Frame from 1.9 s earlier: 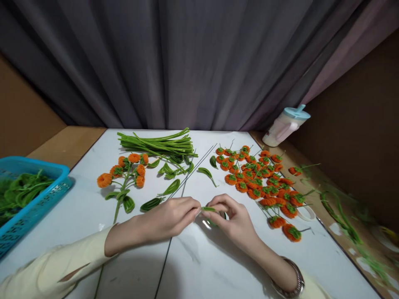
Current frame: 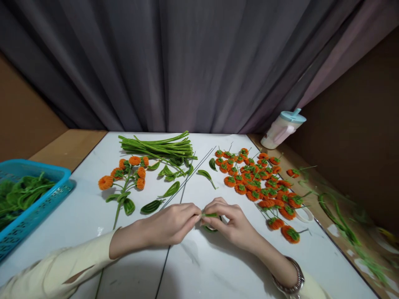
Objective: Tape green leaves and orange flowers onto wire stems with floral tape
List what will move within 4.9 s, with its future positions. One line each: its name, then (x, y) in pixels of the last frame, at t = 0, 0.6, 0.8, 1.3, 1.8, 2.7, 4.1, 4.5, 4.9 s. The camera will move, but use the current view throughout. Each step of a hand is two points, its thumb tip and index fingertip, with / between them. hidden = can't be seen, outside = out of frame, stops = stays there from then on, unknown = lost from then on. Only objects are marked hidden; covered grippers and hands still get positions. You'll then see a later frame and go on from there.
green chenille leaf: (211, 216) (203, 221) (204, 220) (207, 219) (209, 217) (195, 220) (206, 207) (203, 202) (200, 199)
left hand: (198, 218)/(201, 224) (195, 222)/(193, 230) (194, 222)/(193, 230) (199, 219)/(194, 230) (199, 220)/(200, 222) (202, 213)/(195, 229) (196, 209)/(199, 208) (193, 206)/(197, 203) (192, 204)/(199, 200)
right hand: (204, 217)/(203, 222) (213, 220)/(200, 221) (213, 223)/(198, 225) (206, 221)/(201, 227) (204, 218)/(204, 223) (212, 221)/(199, 223) (203, 211)/(201, 219) (203, 210)/(201, 215) (204, 208)/(199, 210)

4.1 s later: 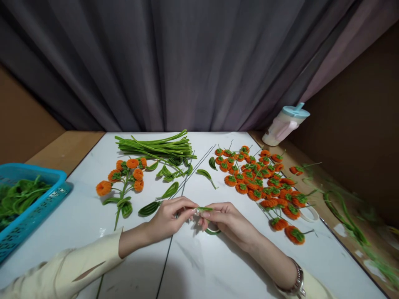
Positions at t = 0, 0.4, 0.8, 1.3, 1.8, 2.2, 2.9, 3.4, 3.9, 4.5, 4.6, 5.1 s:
green chenille leaf: (205, 209) (202, 204) (199, 200) (199, 202) (201, 201) (202, 203) (203, 206) (199, 204) (198, 199) (204, 211) stops
left hand: (195, 211)/(198, 210) (191, 208)/(195, 205) (190, 206)/(197, 201) (191, 208)/(197, 209) (194, 211)/(202, 208) (197, 211)/(202, 214) (196, 212)/(201, 215) (194, 207)/(199, 211) (193, 208)/(193, 203) (191, 215)/(198, 211) (191, 216)/(199, 211) (193, 215)/(200, 213)
right hand: (201, 213)/(199, 221) (201, 212)/(200, 218) (202, 210)/(198, 212) (200, 212)/(194, 211) (199, 212)/(192, 209) (199, 212)/(192, 208) (199, 208)/(207, 202) (198, 210)/(200, 218) (202, 208)/(199, 216) (199, 212)/(198, 218) (199, 211)/(198, 217) (199, 210)/(199, 214)

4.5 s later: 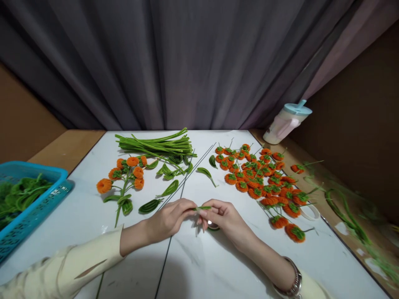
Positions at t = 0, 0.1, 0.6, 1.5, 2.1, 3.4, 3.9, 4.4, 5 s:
right hand: (199, 209)/(198, 216) (198, 209)/(198, 214) (199, 208)/(199, 211) (199, 211)/(198, 215) (197, 213)/(198, 215) (198, 210)/(194, 211) (197, 211)/(193, 208) (197, 210)/(201, 199) (198, 207)/(199, 212)

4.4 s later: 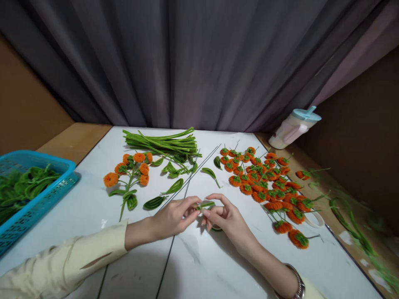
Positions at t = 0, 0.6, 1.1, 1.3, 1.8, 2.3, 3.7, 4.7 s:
left hand: (198, 212)/(202, 204) (197, 210)/(203, 209) (199, 212)/(204, 214) (200, 213)/(204, 216) (203, 208)/(199, 212) (205, 208)/(201, 208) (204, 205)/(199, 207) (203, 209)/(200, 208)
right hand: (203, 209)/(206, 199) (204, 207)/(204, 211) (205, 207)/(205, 214) (204, 208)/(206, 216) (205, 208)/(206, 216) (206, 206)/(207, 214) stops

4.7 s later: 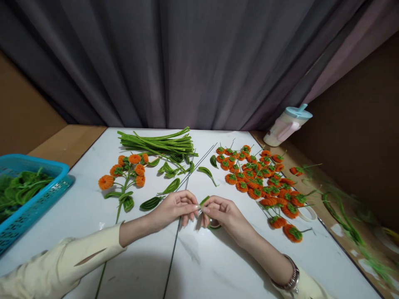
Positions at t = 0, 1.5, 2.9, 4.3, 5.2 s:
right hand: (202, 207)/(202, 210) (201, 207)/(205, 211) (201, 208)/(203, 213) (202, 204)/(212, 200) (199, 207)/(203, 210)

